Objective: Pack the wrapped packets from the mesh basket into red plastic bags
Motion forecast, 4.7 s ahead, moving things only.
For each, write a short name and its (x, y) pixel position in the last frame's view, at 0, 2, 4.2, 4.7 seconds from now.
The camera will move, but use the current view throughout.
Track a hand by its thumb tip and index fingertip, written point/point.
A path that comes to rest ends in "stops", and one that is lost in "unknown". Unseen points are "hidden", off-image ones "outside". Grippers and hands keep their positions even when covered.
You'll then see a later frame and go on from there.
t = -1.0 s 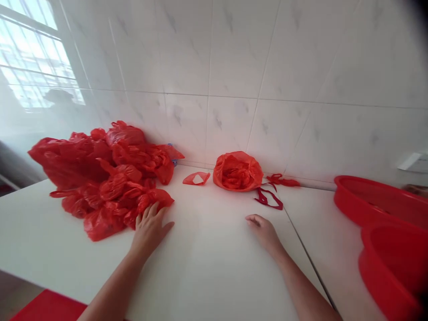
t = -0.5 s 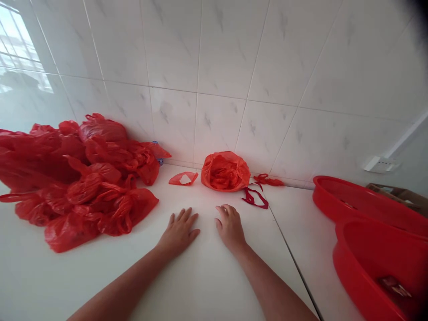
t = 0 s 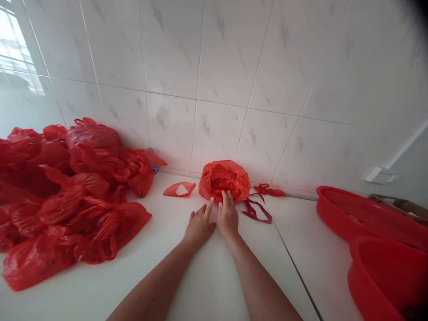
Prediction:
red plastic bag: hidden (227, 235) (235, 257) (231, 252)
left hand: (211, 224)/(211, 200) (207, 231)/(204, 234) (215, 277)/(219, 265) (219, 251)/(225, 233)
right hand: (222, 203)/(223, 191) (273, 228)/(269, 233) unknown

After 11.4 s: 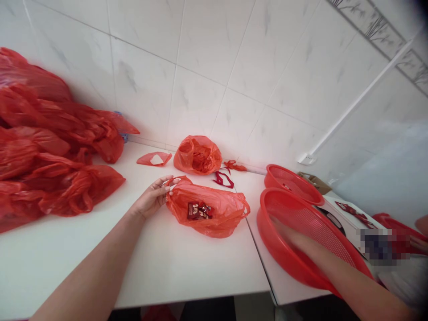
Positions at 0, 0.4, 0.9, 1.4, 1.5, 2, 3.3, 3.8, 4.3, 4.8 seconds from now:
red and white wrapped packet: hidden hidden hidden hidden (246, 201) (208, 211) stops

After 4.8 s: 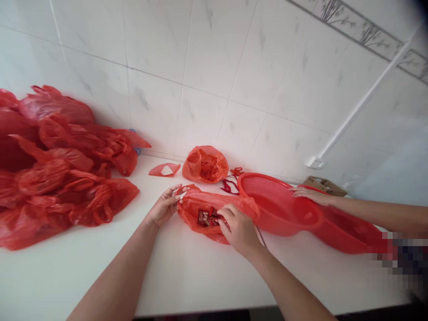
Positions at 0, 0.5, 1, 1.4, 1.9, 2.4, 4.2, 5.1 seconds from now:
red plastic bag: (214, 214) (222, 218) (216, 217) (219, 198) (208, 202) (213, 206) (213, 222) (211, 225)
left hand: (181, 197)/(182, 186) (190, 193)/(190, 178) (192, 211)/(188, 194) (196, 166)/(194, 169) (185, 206)/(188, 185) (198, 191)/(199, 189) (214, 205)/(207, 187) (211, 200)/(212, 197)
right hand: (224, 219)/(218, 215) (262, 232)/(268, 220) (244, 211)/(246, 206) (278, 175)/(274, 179) (247, 202)/(250, 188) (235, 191)/(230, 189) (209, 196)/(208, 194) (214, 205)/(213, 195)

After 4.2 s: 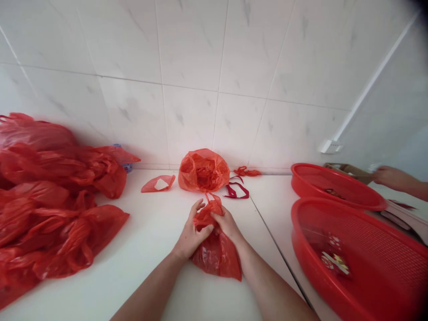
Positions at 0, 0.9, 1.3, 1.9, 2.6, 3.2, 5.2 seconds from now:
red plastic bag: (217, 245) (215, 248) (219, 247) (229, 235) (146, 223) (95, 223) (95, 223)
left hand: (214, 226)/(203, 202) (209, 219)/(212, 214) (209, 223)/(215, 214) (238, 266)/(235, 267) (121, 225)/(133, 205) (110, 211)/(91, 195) (215, 224)/(214, 226)
right hand: (207, 212)/(207, 208) (215, 221)/(213, 209) (220, 214)/(213, 208) (226, 212)/(224, 208) (223, 210)/(220, 209) (223, 211)/(218, 212) (227, 215)/(229, 208)

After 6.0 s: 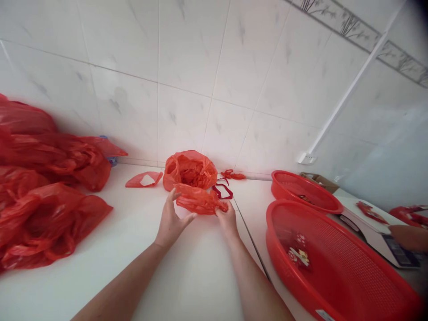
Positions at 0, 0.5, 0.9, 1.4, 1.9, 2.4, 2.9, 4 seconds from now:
red plastic bag: (199, 201) (192, 220) (186, 211) (195, 211) (197, 218) (215, 219) (220, 222) (195, 223)
left hand: (192, 211)/(175, 189) (186, 219)/(191, 204) (182, 212)/(174, 197) (182, 216)/(172, 207) (167, 213)/(172, 210) (177, 200)/(177, 207) (202, 227)/(197, 210) (195, 226)/(205, 224)
right hand: (216, 209)/(219, 203) (210, 217)/(211, 214) (218, 206)/(219, 205) (225, 207)/(225, 206) (229, 207)/(236, 198) (209, 216)/(209, 209) unknown

